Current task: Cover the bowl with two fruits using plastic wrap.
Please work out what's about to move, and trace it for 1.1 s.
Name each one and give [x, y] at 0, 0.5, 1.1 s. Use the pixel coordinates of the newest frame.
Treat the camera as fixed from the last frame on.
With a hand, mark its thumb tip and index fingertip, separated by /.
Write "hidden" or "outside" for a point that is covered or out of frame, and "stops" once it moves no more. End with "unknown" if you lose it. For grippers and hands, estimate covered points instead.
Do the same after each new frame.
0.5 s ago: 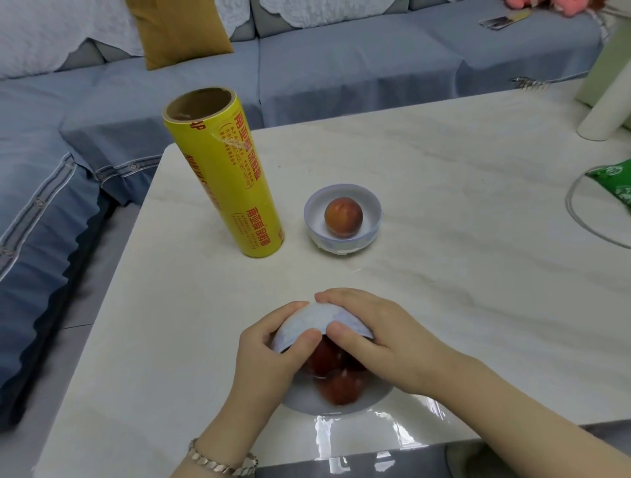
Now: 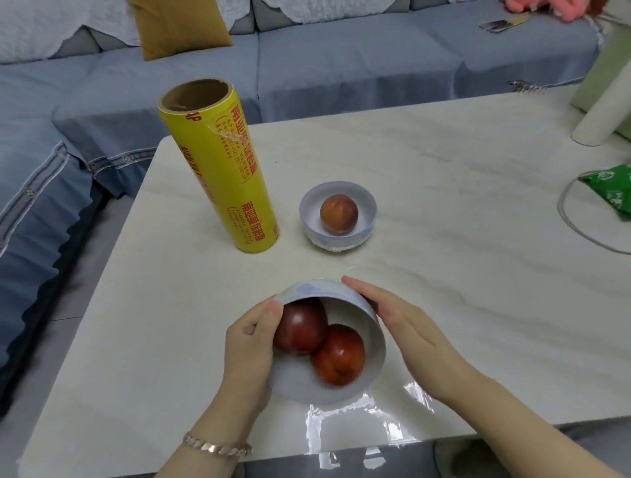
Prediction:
plastic-wrapped bowl with two fruits: [324, 342] [347, 333] [429, 219]
left hand: [286, 295]/[303, 312] [316, 268]/[333, 293] [323, 293]/[328, 305]
right hand: [371, 300]/[338, 282] [392, 308]/[370, 321] [462, 233]/[442, 244]

